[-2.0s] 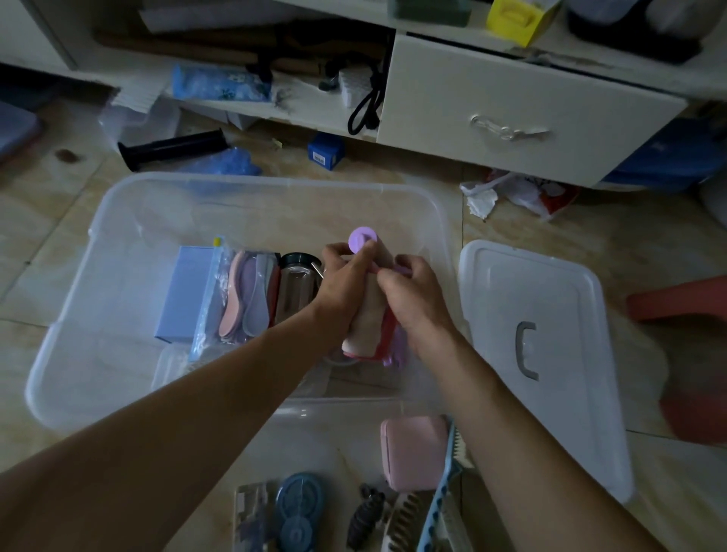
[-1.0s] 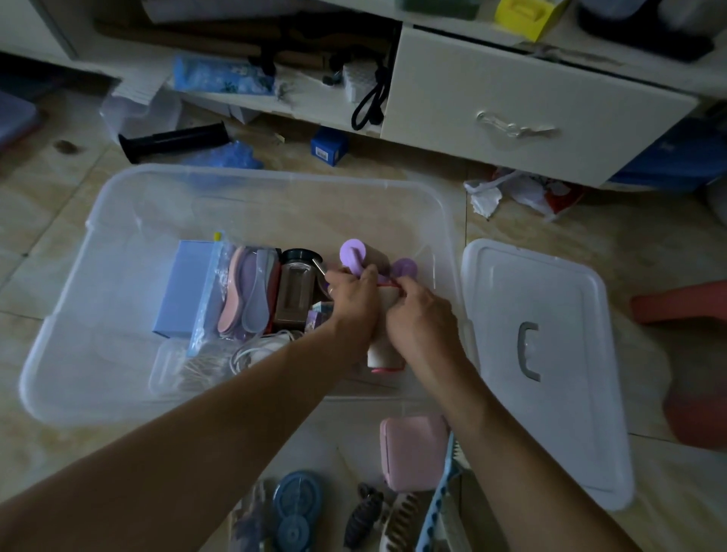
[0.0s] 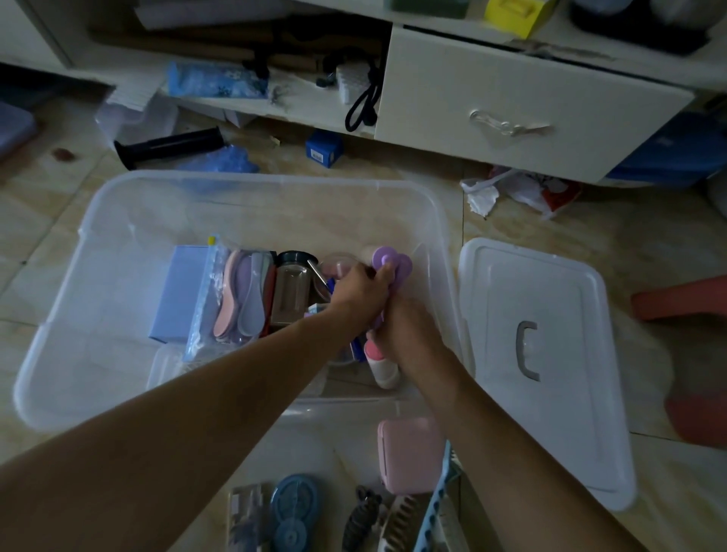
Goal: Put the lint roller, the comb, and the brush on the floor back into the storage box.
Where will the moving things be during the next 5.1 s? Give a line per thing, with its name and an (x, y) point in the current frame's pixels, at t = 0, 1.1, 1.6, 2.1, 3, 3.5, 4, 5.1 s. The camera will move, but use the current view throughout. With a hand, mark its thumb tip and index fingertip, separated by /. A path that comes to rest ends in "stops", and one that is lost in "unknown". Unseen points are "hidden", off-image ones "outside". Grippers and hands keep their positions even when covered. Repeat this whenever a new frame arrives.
blue correction tape dispenser: (295, 512) (295, 512) (289, 517) (298, 499) (364, 426) (371, 283) (368, 301) (318, 275)
slim clear plastic case: (248, 518) (248, 518) (256, 522) (263, 508) (279, 456) (329, 307) (341, 275) (352, 278)
left hand: (393, 255)/(389, 293) (213, 508)/(256, 501) outside (260, 543)/(252, 535) (255, 479)/(257, 487) (340, 314)/(328, 311) (349, 270)/(332, 275) (306, 271)/(306, 274)
right hand: (374, 324)/(381, 311) (321, 433)/(325, 437) (290, 517)/(319, 470) (279, 522)/(310, 502) (350, 447)/(362, 431) (369, 282)/(388, 272) (363, 304)/(376, 300) (344, 306)/(340, 314)

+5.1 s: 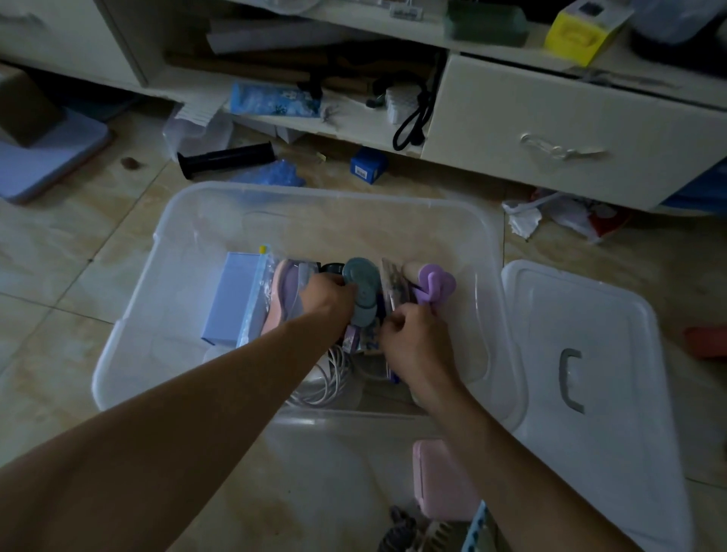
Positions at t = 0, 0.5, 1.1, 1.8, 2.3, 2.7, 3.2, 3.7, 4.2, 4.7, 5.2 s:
dark oval claw hair clip: (399, 532) (399, 532) (399, 532) (399, 532) (411, 538) (402, 516) (400, 516) (374, 497) (453, 389) (386, 293) (393, 315)
beige claw hair clip: (441, 537) (441, 537) (441, 537) (441, 537) (427, 549) (421, 540) (423, 543) (389, 513) (431, 455) (400, 335) (408, 343)
gold metal hair clip: hidden hidden hidden hidden hidden hidden outside outside (562, 458) hidden hidden
left hand: (350, 283)/(349, 287) (367, 302)/(357, 292) (345, 318)/(355, 321) outside/(424, 527) outside/(420, 504) outside/(417, 534) outside/(419, 551) outside/(385, 526) (479, 497)/(474, 491) (412, 331)/(402, 324) (424, 358)/(413, 349)
right hand: (390, 321)/(385, 328) (386, 324)/(383, 331) (390, 329)/(385, 332) (489, 525)/(473, 518) outside/(438, 539) outside/(431, 533) outside outside (551, 391)/(559, 393) (439, 296)/(456, 295) (439, 331)/(437, 333)

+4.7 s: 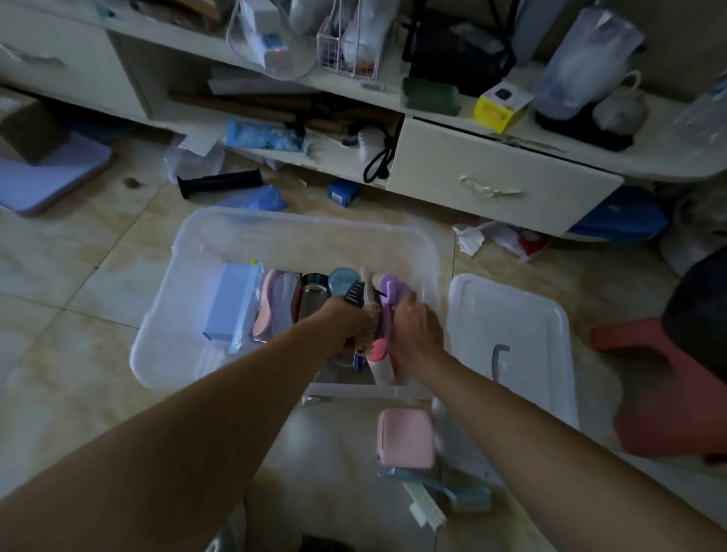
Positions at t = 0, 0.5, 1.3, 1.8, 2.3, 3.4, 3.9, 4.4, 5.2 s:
dark oval claw hair clip: (354, 296) (359, 313) (368, 333) (385, 315) (411, 293) hidden hidden hidden hidden
beige claw hair clip: (366, 330) (372, 336) (340, 359) (372, 347) hidden hidden hidden hidden (416, 364)
left hand: (373, 323)/(366, 319) (382, 344)/(375, 338) (363, 348)/(369, 344) (382, 332)/(390, 337) (395, 315)/(394, 315) (351, 353)/(363, 353) unknown
right hand: (395, 298)/(408, 298) (395, 326)/(395, 328) (392, 345)/(397, 330) (398, 300)/(397, 288) (411, 313)/(411, 310) (379, 358)/(383, 352) (376, 367)/(369, 358) (388, 358)/(388, 352) (431, 470)/(440, 453)

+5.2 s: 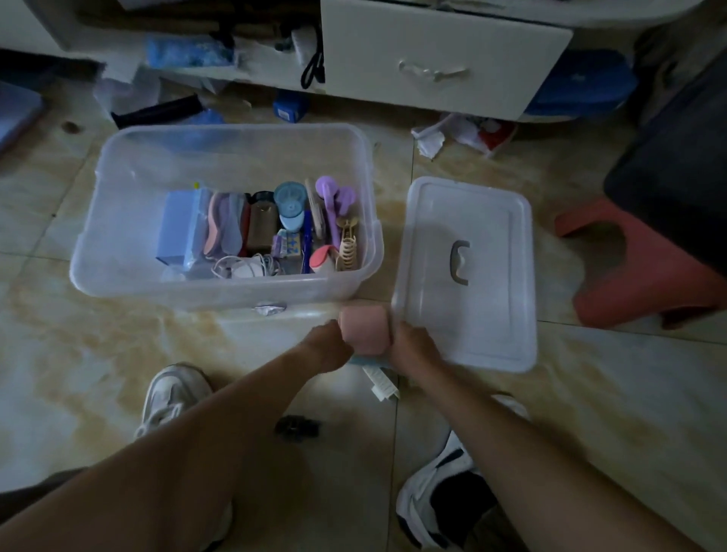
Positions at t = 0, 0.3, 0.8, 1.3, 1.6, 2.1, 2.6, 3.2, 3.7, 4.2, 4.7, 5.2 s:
pink square case: (365, 328) (365, 334) (365, 343) (321, 206) (306, 232) (315, 244) (295, 239) (295, 264) (282, 266) (285, 268) (283, 256) (283, 256)
left hand: (348, 344)/(344, 328) (350, 346)/(347, 338) (340, 343)/(339, 348) (294, 198)/(296, 206) (286, 214)/(285, 206) (299, 242)/(295, 227) (275, 234)/(272, 227) (288, 260)/(277, 243) (260, 255)/(269, 249) (267, 254)/(270, 246) (298, 261)/(300, 246) (345, 351)/(354, 339)
right hand: (383, 353)/(394, 341) (377, 331)/(387, 337) (360, 336)/(378, 330) (315, 184)/(346, 187) (323, 212)/(325, 215) (335, 217)/(345, 216) (295, 216)/(312, 213) (307, 237)/(317, 228) (307, 245)/(309, 242) (313, 249)/(317, 245) (341, 239)/(341, 248) (402, 357)/(400, 350)

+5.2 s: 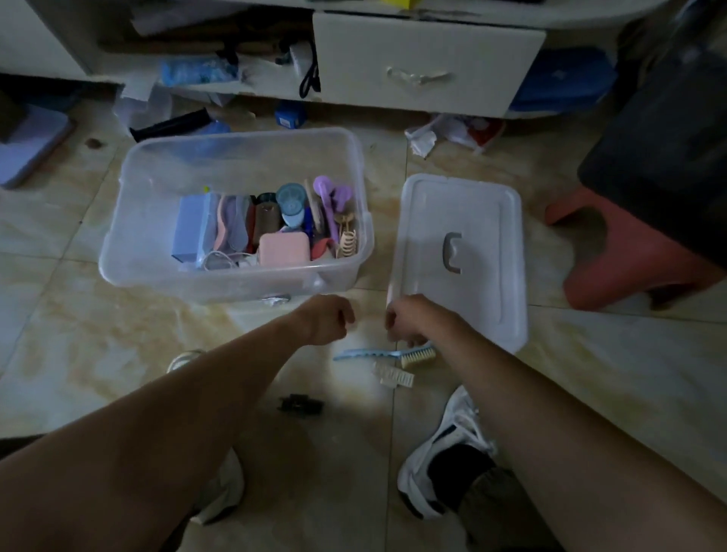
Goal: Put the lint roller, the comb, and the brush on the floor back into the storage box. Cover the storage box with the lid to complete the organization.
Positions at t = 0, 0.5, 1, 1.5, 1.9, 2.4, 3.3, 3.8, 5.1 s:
blue long-handled brush: (386, 354) (386, 354) (370, 366) (387, 329) (377, 278) (351, 201) (326, 147) (330, 193) hidden
black rectangular claw hair clip: (301, 405) (311, 410) (321, 382) (341, 348) (293, 284) hidden hidden hidden hidden
cream rectangular claw hair clip: (394, 376) (377, 372) (360, 369) (364, 325) (327, 268) (327, 214) (318, 216) (314, 217) (332, 162)
left hand: (340, 330)/(349, 320) (298, 420)/(306, 377) (332, 380)/(326, 393) (359, 323)/(366, 332) (319, 258)/(327, 273) (322, 210)/(308, 207) (326, 214)/(321, 224) (301, 204)/(315, 207) (337, 181)/(339, 172)
right hand: (393, 335)/(392, 330) (381, 362)/(375, 348) (340, 365)/(363, 351) (342, 308)/(353, 320) (329, 263)/(331, 276) (339, 182)/(356, 188) (317, 146)/(328, 152) (325, 195)/(324, 183) (347, 158)/(345, 156)

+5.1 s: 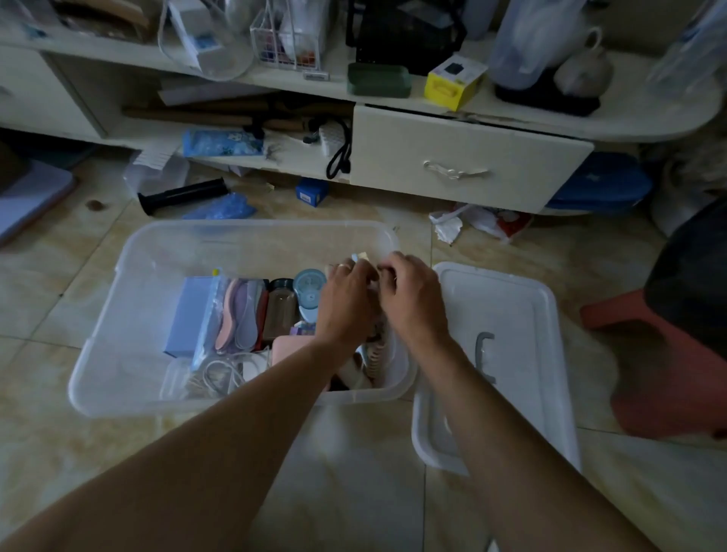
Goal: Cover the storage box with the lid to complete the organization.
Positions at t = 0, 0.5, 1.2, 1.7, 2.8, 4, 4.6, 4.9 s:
cream rectangular claw hair clip: (363, 262) (344, 339) (344, 339) (344, 339) hidden hidden hidden hidden
white box lid with grey handle: (495, 362) (495, 362) (491, 372) (516, 364) (285, 283) (266, 305) (264, 307) (266, 312)
left hand: (372, 289)/(375, 278) (477, 379)/(478, 374) (457, 432)/(433, 419) (476, 411)/(430, 369) (124, 306)/(129, 278) (117, 282)/(114, 264) (113, 280)/(112, 263) (119, 277)/(106, 252)
right hand: (389, 268)/(385, 264) (541, 421)/(545, 427) (569, 431)/(571, 462) (632, 439)/(614, 463) (163, 410)/(170, 444) (401, 313)/(418, 307) (395, 320)/(412, 317) (406, 315)/(421, 331)

